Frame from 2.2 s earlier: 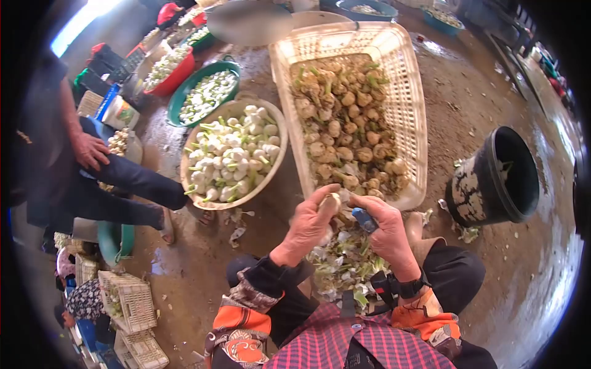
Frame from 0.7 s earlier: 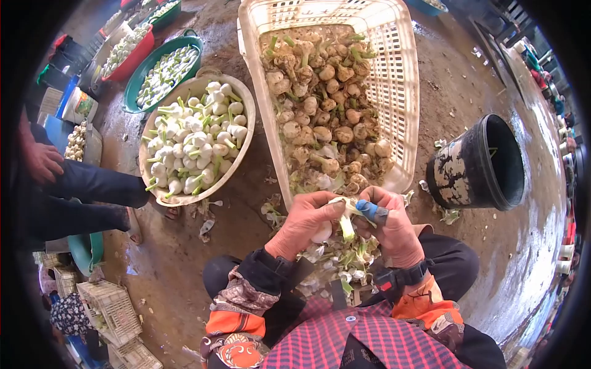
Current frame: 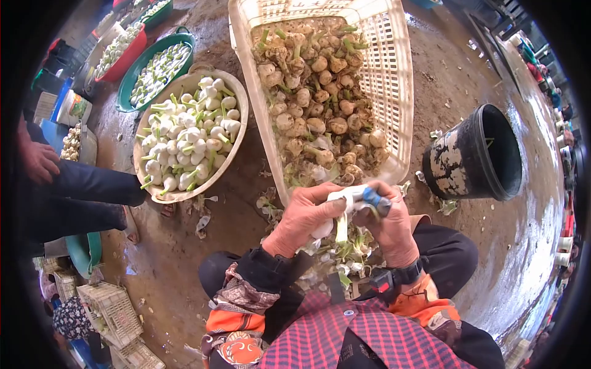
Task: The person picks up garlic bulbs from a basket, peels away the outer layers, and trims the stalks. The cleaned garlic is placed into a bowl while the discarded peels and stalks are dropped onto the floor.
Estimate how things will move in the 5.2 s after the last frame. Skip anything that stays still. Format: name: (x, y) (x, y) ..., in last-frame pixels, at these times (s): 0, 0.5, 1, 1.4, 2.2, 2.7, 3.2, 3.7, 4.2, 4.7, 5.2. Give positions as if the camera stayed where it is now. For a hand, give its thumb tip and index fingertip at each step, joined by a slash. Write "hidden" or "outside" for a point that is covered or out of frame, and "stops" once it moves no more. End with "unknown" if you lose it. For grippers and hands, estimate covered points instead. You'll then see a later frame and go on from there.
small knife: hidden hidden hidden hidden hidden (346, 187) (325, 177) hidden hidden hidden hidden
garlic bulb: (340, 200) (326, 182) (370, 203) (334, 191) (328, 177) (502, 126) hidden hidden hidden hidden hidden
garlic bulb: hidden hidden hidden hidden hidden hidden (324, 82) (294, 171) hidden hidden hidden
left hand: (342, 203)/(350, 197) (332, 187)/(326, 171) (315, 179)/(331, 182) (340, 194)/(336, 170) (302, 168)/(322, 156) (331, 183)/(331, 201) (315, 180)/(324, 185) (298, 196)/(266, 164) (244, 178)/(226, 162) (247, 191)/(232, 175) (218, 211)/(221, 198)
right hand: (376, 184)/(365, 187) (346, 192)/(341, 193) (372, 201)/(351, 196) (341, 206)/(340, 205) (323, 187)/(328, 158) (495, 122)/(486, 114) (323, 96)/(330, 87) (311, 165)/(306, 154) (222, 293)/(222, 286) (223, 296)/(223, 292) (256, 249)/(252, 245)

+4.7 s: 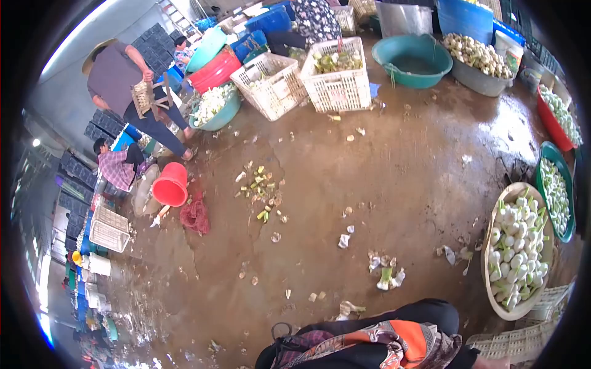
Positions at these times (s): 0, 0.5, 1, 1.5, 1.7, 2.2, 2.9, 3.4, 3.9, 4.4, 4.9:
right hand: (414, 311)/(412, 305) (446, 356)/(447, 349) unknown

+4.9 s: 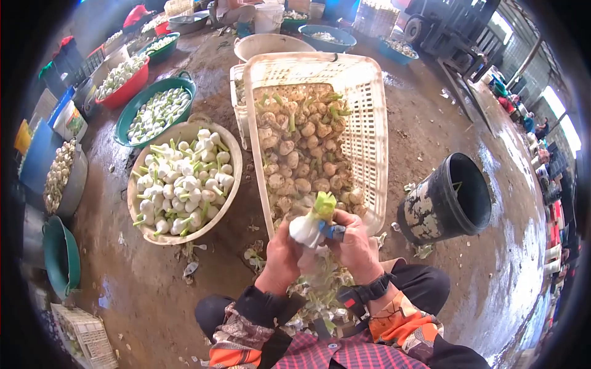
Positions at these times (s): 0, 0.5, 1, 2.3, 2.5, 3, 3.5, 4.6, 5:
small knife: (318, 248) (318, 247) (317, 247) (314, 225) (314, 228) hidden hidden hidden hidden
garlic bulb: (306, 230) (315, 235) (306, 227) (294, 250) (295, 248) hidden hidden (306, 267) (306, 264)
garlic bulb: hidden hidden hidden (269, 127) (281, 163) (303, 232) (303, 232) (315, 233) (310, 238)
left hand: (283, 217)/(313, 219) (306, 235)/(316, 222) (302, 226)/(311, 216) (284, 224)/(296, 227) (290, 222)/(286, 214) (314, 233)/(296, 214) (317, 239)/(298, 215) (316, 242)/(312, 219) (303, 232)/(307, 217)
right hand: (323, 223)/(317, 218) (332, 215)/(325, 209) (328, 239)/(322, 220) (281, 136)/(267, 118) (298, 173)/(289, 146) (323, 214)/(312, 210) (319, 219)/(312, 210) (354, 238)/(349, 225) (328, 252)/(324, 235)

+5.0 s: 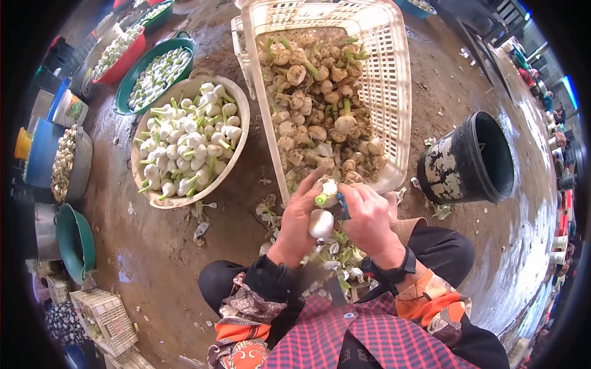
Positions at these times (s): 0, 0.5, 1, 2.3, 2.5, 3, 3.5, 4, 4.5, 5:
small knife: hidden hidden (324, 200) hidden hidden hidden hidden hidden (296, 159) hidden
garlic bulb: (320, 223) (327, 242) (312, 219) (312, 225) (312, 226) (315, 219) (314, 224) (318, 249) hidden hidden
garlic bulb: (326, 192) (356, 223) (314, 141) hidden hidden hidden hidden hidden hidden hidden
large garlic bulb: (345, 125) (345, 125) (345, 125) (317, 185) (321, 191) (326, 184) (331, 188) (352, 230) (341, 184) (347, 181)
left hand: (317, 185)/(322, 168) (348, 212)/(352, 205) (303, 188)/(314, 194) (337, 204)/(312, 166) (314, 186)/(335, 184) (304, 176)/(326, 166) (305, 184)/(330, 180) (348, 233)/(361, 209) (325, 186)/(334, 176) (327, 193)/(331, 189)
right hand: (347, 209)/(343, 188) (357, 210)/(351, 201) (326, 144)/(320, 130) (342, 175)/(337, 169) (353, 177)/(349, 165) (359, 181)/(347, 171) (358, 195)/(356, 183) (366, 158)/(359, 150) (341, 207)/(342, 165) (363, 199)/(363, 164)

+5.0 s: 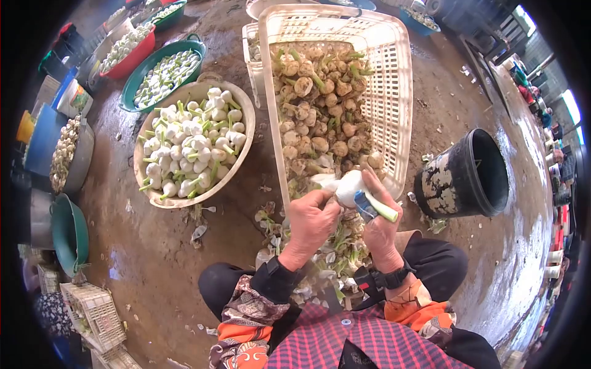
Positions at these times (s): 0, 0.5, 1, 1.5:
large garlic bulb: (351, 189) (357, 177) (345, 188) (382, 189)
left hand: (330, 201)/(334, 197) (347, 197)/(340, 189) (332, 201)/(325, 197) (324, 199)/(318, 207)
right hand: (365, 206)/(365, 175) (388, 187)/(373, 166) (368, 213)/(359, 185) (408, 191)/(387, 181)

